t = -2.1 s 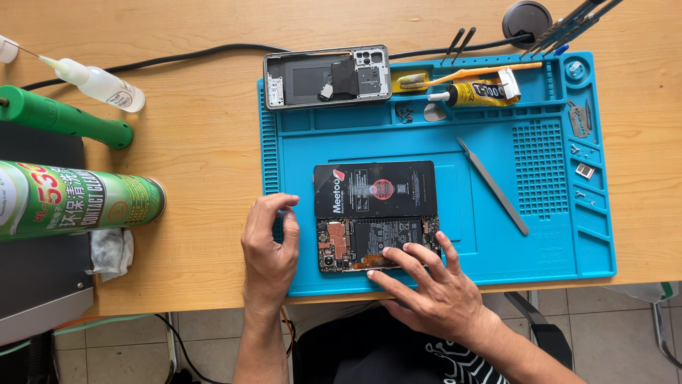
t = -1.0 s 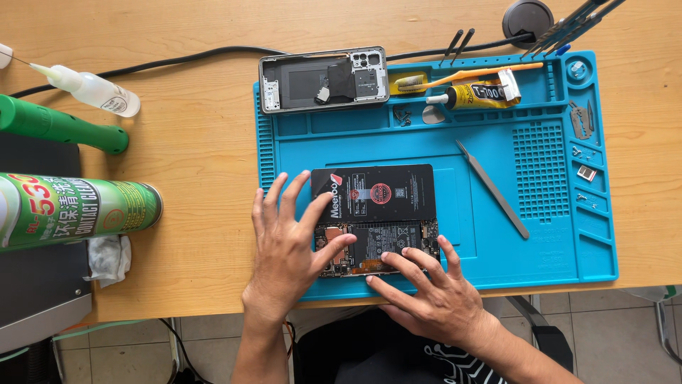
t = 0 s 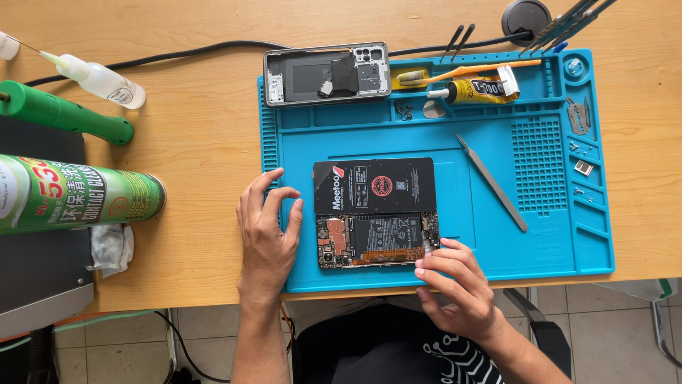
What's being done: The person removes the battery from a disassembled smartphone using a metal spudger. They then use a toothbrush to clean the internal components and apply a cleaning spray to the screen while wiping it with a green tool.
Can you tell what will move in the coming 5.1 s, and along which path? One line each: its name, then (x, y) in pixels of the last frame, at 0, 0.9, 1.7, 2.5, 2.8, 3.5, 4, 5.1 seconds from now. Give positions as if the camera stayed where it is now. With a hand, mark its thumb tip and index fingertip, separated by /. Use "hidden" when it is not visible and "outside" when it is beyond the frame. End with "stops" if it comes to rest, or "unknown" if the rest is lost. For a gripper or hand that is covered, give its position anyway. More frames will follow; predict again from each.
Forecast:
left hand: (297, 201)/(297, 198) (300, 201)/(299, 199) (297, 197)/(297, 198) (297, 199)/(298, 193) (296, 198)/(298, 193) (295, 198)/(296, 193) (293, 199)/(296, 193) (286, 197)/(285, 179)
right hand: (420, 289)/(418, 275) (406, 286)/(402, 275) (364, 253)/(352, 252) (364, 246)/(355, 256) (363, 244)/(356, 251) (347, 216)/(341, 235) (355, 219)/(348, 238) (349, 202)/(325, 221)

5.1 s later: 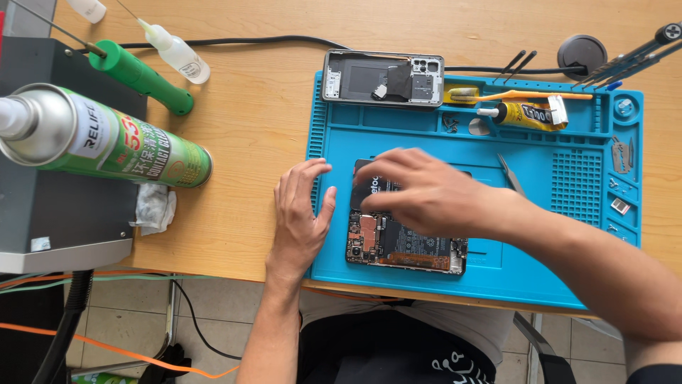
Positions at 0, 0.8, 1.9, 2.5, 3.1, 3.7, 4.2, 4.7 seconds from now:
left hand: (331, 187)/(333, 170) (450, 234)/(458, 232) (455, 237)/(461, 226) (455, 237)/(463, 224) (459, 233)/(460, 224) (456, 235)/(457, 223) (433, 224)/(458, 170) (432, 222)/(469, 163)
right hand: (392, 201)/(367, 214) (512, 229)/(507, 218) (511, 225)/(505, 215) (508, 226)/(504, 216) (472, 253)/(463, 242) (463, 256)/(464, 242) (464, 257)/(473, 222) (456, 257)/(463, 223)

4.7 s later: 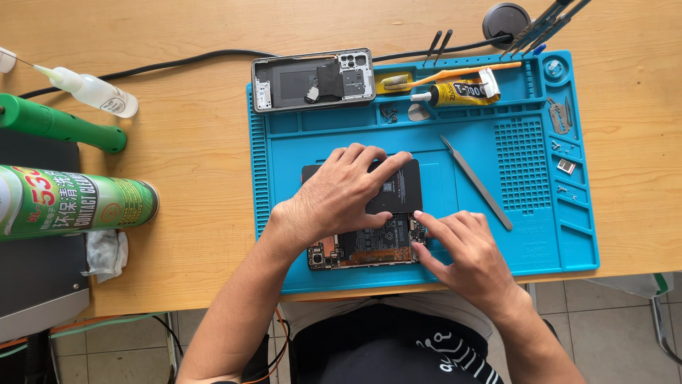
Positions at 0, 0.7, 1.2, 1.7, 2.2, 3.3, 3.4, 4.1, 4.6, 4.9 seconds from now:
replacement screen panel with Meetoo label and grey back: (363, 188) (363, 188) (363, 188) (363, 188) (363, 188) (363, 188) (363, 188) (363, 188) (375, 168) (263, 135)
small black circuit board: (417, 228) (420, 228) (412, 149) (323, 87) stops
silver metal tweezers: (477, 183) (477, 183) (477, 183) (477, 183) (495, 218) (475, 257) (475, 256) (464, 271) (515, 260) (527, 254)
left hand: (385, 216)/(407, 153) (386, 217)/(407, 155) (389, 215)/(406, 161) (389, 215)/(403, 161) (389, 216)/(402, 161) (387, 217)/(399, 162) (387, 216)/(400, 161) (387, 216)/(399, 163) (388, 199)/(384, 139) (219, 113)/(271, 86)
right hand: (415, 246)/(414, 212) (428, 243)/(422, 232) (425, 168)/(431, 158) (425, 112)/(423, 94) (493, 189)/(509, 170) (446, 243)/(436, 231) (447, 242)/(435, 231) (442, 253)/(434, 240) (492, 237)/(486, 217) (505, 231)/(499, 210)

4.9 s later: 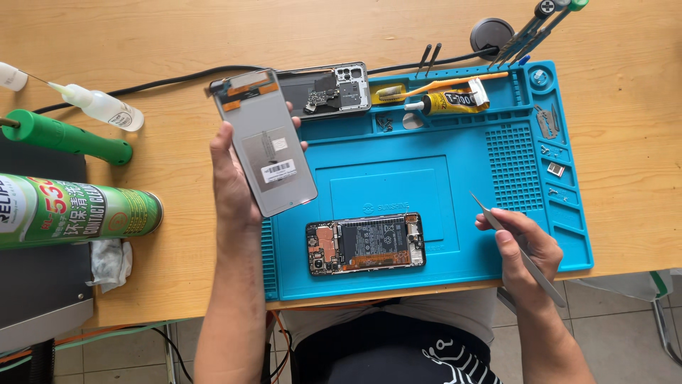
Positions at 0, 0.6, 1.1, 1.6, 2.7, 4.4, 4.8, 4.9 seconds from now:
replacement screen panel with Meetoo label and grey back: (265, 144) (292, 159) (271, 164) (300, 175) (566, 140) (618, 178) (625, 186) (625, 186)
silver metal tweezers: (519, 252) (529, 248) (505, 240) (497, 240) (451, 198) stops
left hand: (224, 123)/(272, 98) (268, 166)/(281, 158) (261, 163)/(267, 125) (307, 165)/(326, 129) (376, 171)/(378, 123) (349, 282)/(331, 216) (351, 281)/(330, 225) (360, 283)/(331, 228)
right hand: (499, 232)/(493, 213) (509, 233)/(490, 214) (481, 222)/(463, 206) (464, 227)/(454, 213) (589, 187)/(607, 160) (599, 210)/(653, 186) (599, 209)/(643, 176) (512, 237)/(542, 191)

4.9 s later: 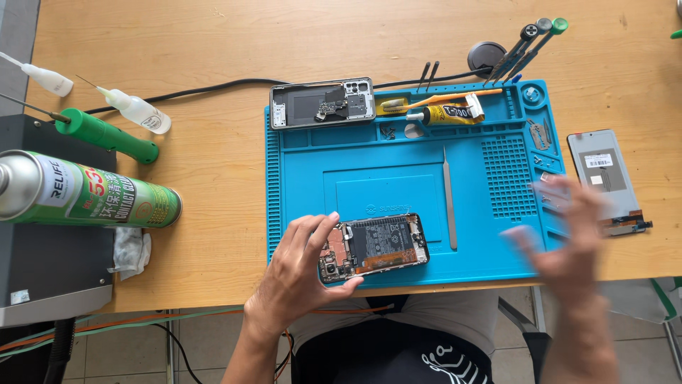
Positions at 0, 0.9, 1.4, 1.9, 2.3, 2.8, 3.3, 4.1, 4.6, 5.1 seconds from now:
opened smartphone body with battery: (372, 247) (382, 238) (331, 270) (303, 258) (318, 265) (335, 261) (337, 260) hidden hidden (253, 271)
silver metal tweezers: (450, 199) (450, 199) (446, 209) (437, 202) (410, 179) (328, 138) stops
orange toothbrush: (442, 98) (442, 98) (442, 98) (442, 98) (442, 98) (442, 98) (438, 97) (367, 245) (457, 187) (481, 278)
left hand: (362, 274)/(337, 216) (372, 263)/(369, 257) (314, 308)/(313, 308) (283, 284)/(289, 293) (301, 289)/(304, 297) (326, 292)/(325, 296) (330, 288)/(326, 292) unknown
right hand: (505, 234)/(531, 191) (437, 174)/(431, 135) (419, 161)/(403, 146) (470, 182)/(447, 182) (438, 168)/(428, 165) (386, 115)/(375, 112) (467, 94)/(463, 88) (392, 273)/(375, 247) (464, 212)/(463, 183) (506, 310)/(486, 276)

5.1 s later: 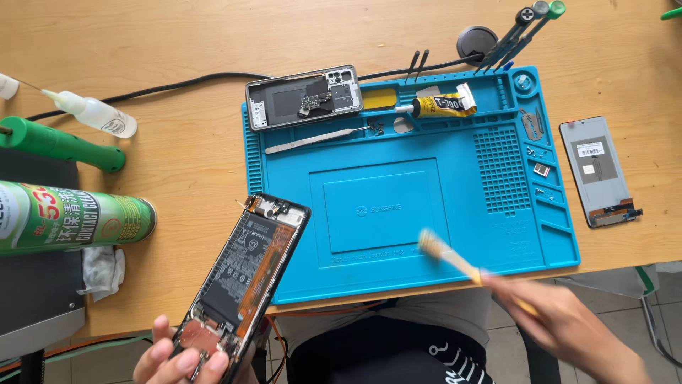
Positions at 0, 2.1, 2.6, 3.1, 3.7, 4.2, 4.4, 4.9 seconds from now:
opened smartphone body with battery: (241, 290) hidden hidden (258, 309) (396, 274) (418, 268) (423, 270) (396, 232)
orange toothbrush: (480, 277) (493, 259) (434, 298) (458, 238) (484, 186) stops
right hand: (505, 309)/(484, 275) (527, 261)/(492, 259) (457, 342)/(444, 305) (478, 266)/(466, 242) (417, 285)/(408, 258) (434, 266)/(413, 242) (436, 264)/(413, 237) (396, 227)/(376, 206)

